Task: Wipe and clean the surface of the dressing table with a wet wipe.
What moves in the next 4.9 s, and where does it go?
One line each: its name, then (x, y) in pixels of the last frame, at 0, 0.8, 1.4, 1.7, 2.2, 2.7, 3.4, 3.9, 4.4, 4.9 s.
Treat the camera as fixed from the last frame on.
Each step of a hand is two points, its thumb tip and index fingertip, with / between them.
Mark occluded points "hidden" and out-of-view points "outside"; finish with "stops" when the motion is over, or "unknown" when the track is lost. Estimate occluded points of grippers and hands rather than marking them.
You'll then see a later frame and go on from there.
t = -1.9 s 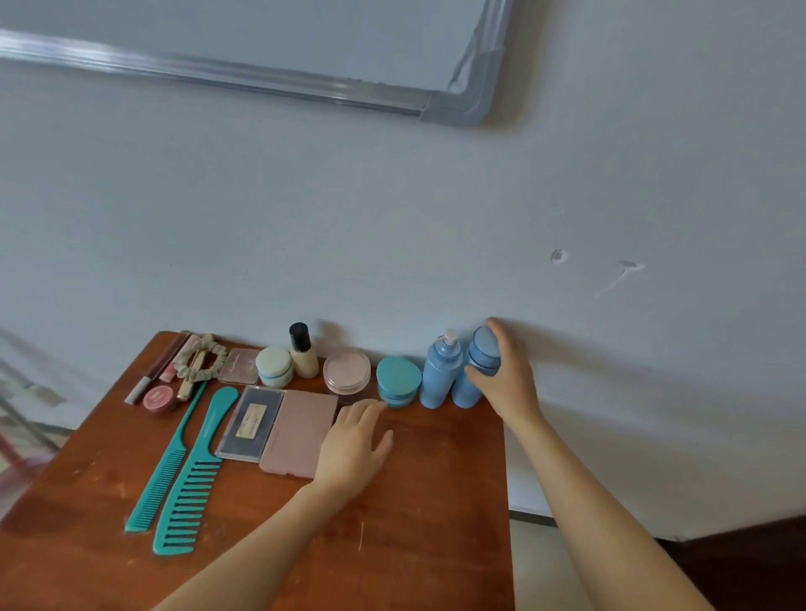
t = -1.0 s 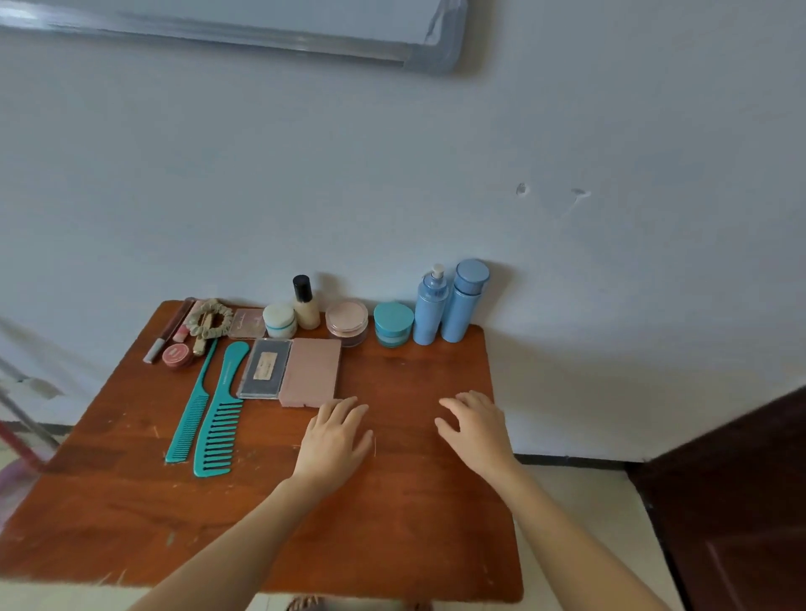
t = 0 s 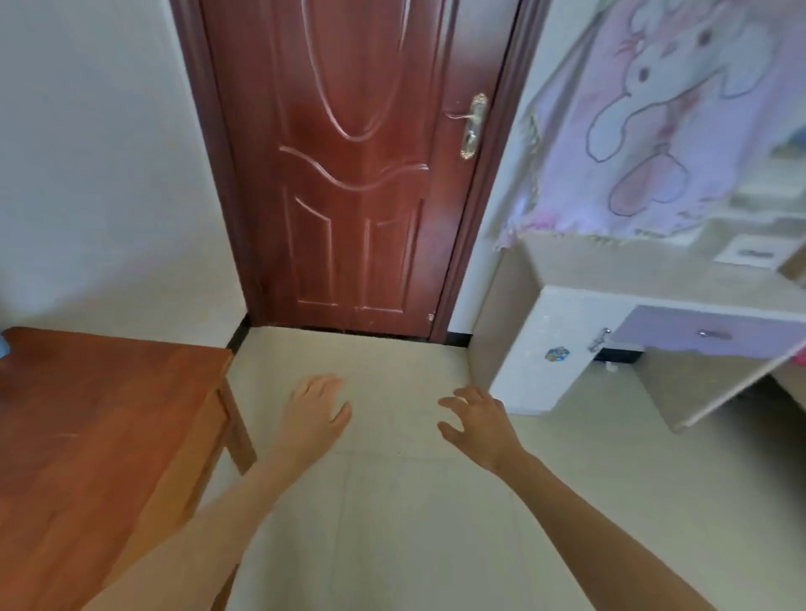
left hand: (347, 395)/(340, 370) (793, 375)/(782, 347) outside outside outside outside outside outside outside outside
right hand: (437, 417)/(436, 392) outside outside outside outside outside outside outside outside outside

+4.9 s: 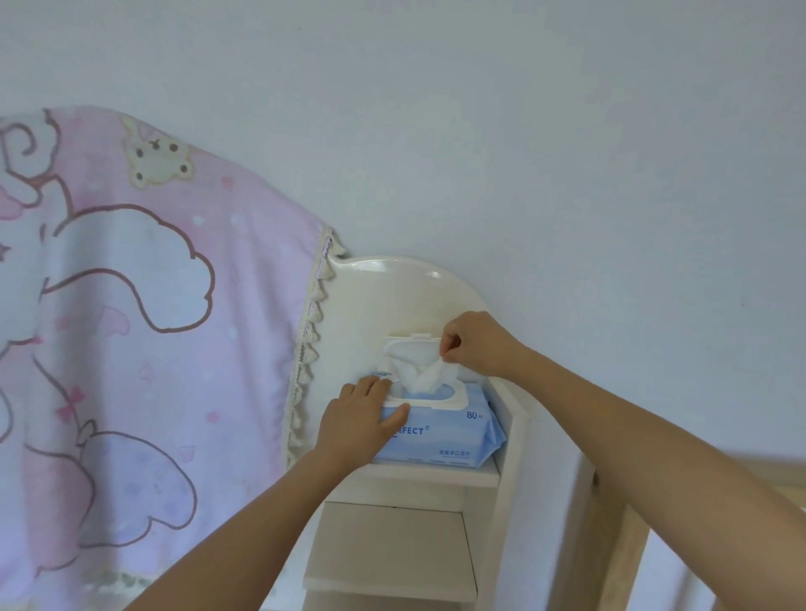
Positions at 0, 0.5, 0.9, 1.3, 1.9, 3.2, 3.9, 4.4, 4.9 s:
white wet wipe: (424, 372) (442, 328) (484, 306) (476, 338) (403, 512) outside outside outside outside
left hand: (403, 401)/(389, 375) (402, 400)/(389, 376) (402, 401)/(388, 378) (383, 362)/(377, 333) (349, 533)/(345, 490) outside outside outside outside
right hand: (446, 350)/(443, 355) (476, 254)/(468, 258) (510, 186)/(503, 186) (476, 243)/(478, 246) (378, 415)/(385, 421) outside outside outside outside

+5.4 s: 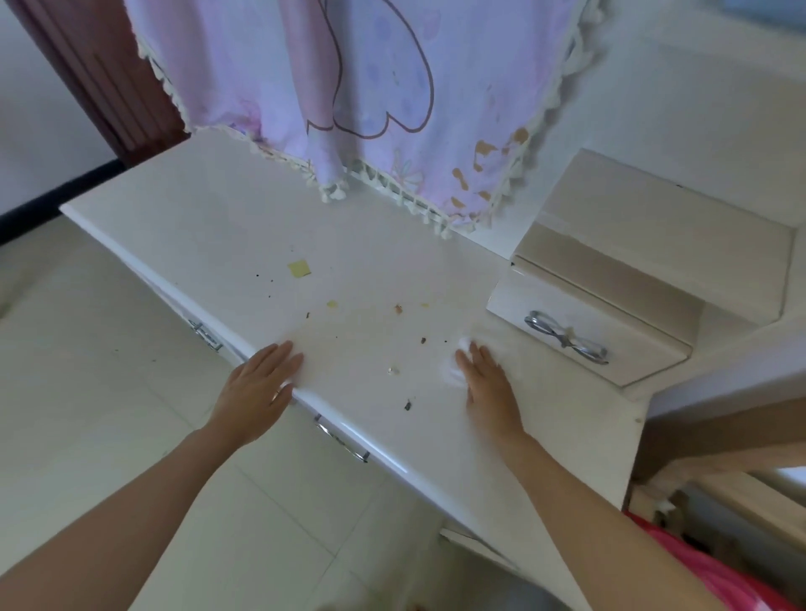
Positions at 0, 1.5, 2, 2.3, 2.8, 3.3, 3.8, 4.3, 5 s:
white wet wipe: (463, 362) (447, 313) (289, 382) (400, 310) (339, 310) (383, 270) (285, 278) (354, 262) (368, 253)
left hand: (288, 379)/(297, 345) (220, 340)/(238, 300) (213, 341)/(227, 300) (222, 353)/(225, 302) (222, 361)/(214, 334) (219, 332)/(231, 298) (161, 306)/(157, 278) (156, 307)/(144, 279) (183, 313)/(171, 282)
right hand: (478, 378)/(460, 340) (464, 335)/(446, 303) (301, 404)/(268, 368) (407, 328)/(391, 293) (345, 329)/(315, 311) (399, 298)/(371, 273) (288, 296)/(258, 268) (370, 282)/(348, 249) (373, 268)/(359, 239)

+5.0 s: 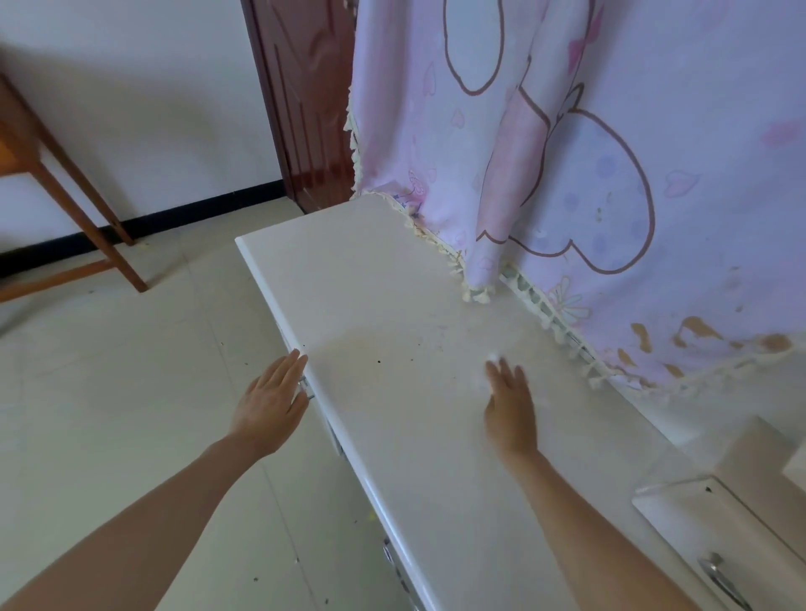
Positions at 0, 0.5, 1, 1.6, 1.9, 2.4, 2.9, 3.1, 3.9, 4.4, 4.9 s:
white wet wipe: (499, 375) (316, 391) (495, 356) (268, 263) (312, 292) (343, 305) (395, 252) (427, 255) (303, 258) (312, 262) outside
left hand: (301, 385)/(301, 348) (261, 380)/(256, 344) (280, 344)/(278, 311) (242, 239)/(252, 219) (256, 238)/(269, 228) (250, 238)/(264, 228) (266, 227)/(278, 212) (265, 227)/(285, 223) (265, 228)/(271, 244) (257, 233)/(263, 245) (340, 308)/(354, 312)
right hand: (500, 395)/(492, 356) (319, 417)/(298, 381) (470, 349)/(487, 378) (211, 270)/(257, 274) (263, 283)/(329, 293) (299, 291)/(357, 302) (358, 249)/(400, 249) (390, 254)/(431, 254) (261, 271)/(295, 282) (264, 268)/(298, 270) (485, 532)/(548, 610)

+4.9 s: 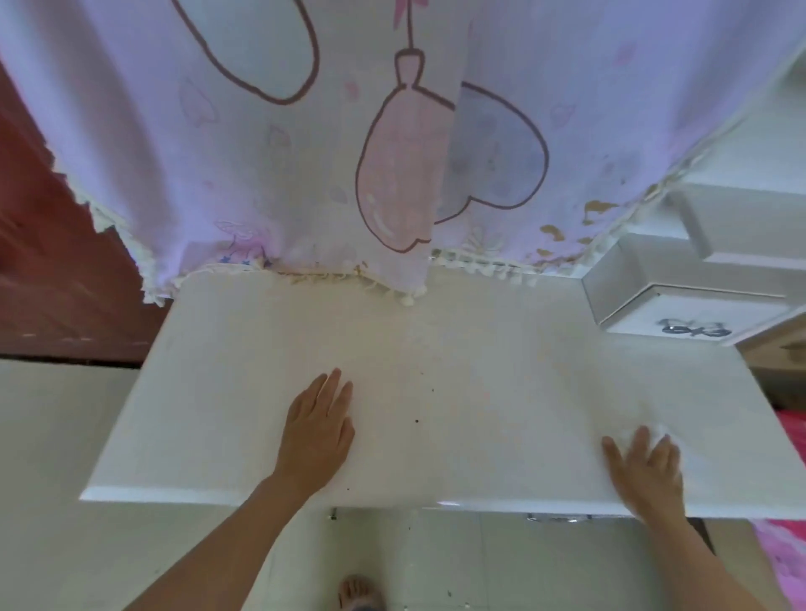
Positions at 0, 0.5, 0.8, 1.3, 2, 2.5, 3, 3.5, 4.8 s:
white wet wipe: (655, 446) (383, 337) (244, 385) (275, 446) (510, 479) (661, 467) (714, 487) outside hidden
left hand: (345, 420)/(341, 407) (270, 375)/(257, 366) (149, 435)/(127, 409) (133, 496)/(106, 466) outside (605, 557)/(576, 507) outside/(654, 565) unknown
right hand: (592, 436)/(640, 431) (335, 371)/(365, 324) (197, 465)/(209, 391) (242, 546)/(265, 474) (508, 542)/(524, 474) (709, 495)/(706, 451) outside/(783, 507) outside unknown

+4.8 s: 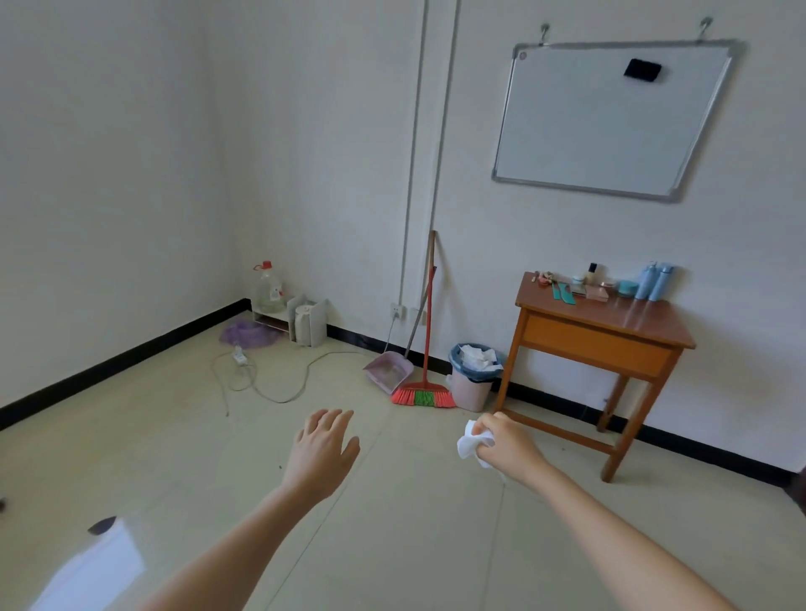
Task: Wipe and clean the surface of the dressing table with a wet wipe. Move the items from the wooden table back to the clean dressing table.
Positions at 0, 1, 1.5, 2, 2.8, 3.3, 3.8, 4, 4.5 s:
white wet wipe: (474, 443) (471, 384) (488, 361) (486, 336) (480, 345) (481, 352) stops
left hand: (355, 430)/(348, 402) (389, 320)/(388, 313) (438, 305)/(439, 302) (435, 280)/(435, 279) (446, 281)/(444, 282) (452, 269)/(451, 267) (479, 267)/(481, 265) (494, 263)/(497, 260) (530, 268)/(530, 266)
right hand: (478, 442)/(476, 439) (453, 342)/(451, 343) (479, 315)/(478, 316) (475, 292)/(475, 292) (481, 296)/(483, 298) (489, 283)/(492, 282) (513, 275)/(518, 272) (527, 273)/(533, 269) (576, 279)/(581, 272)

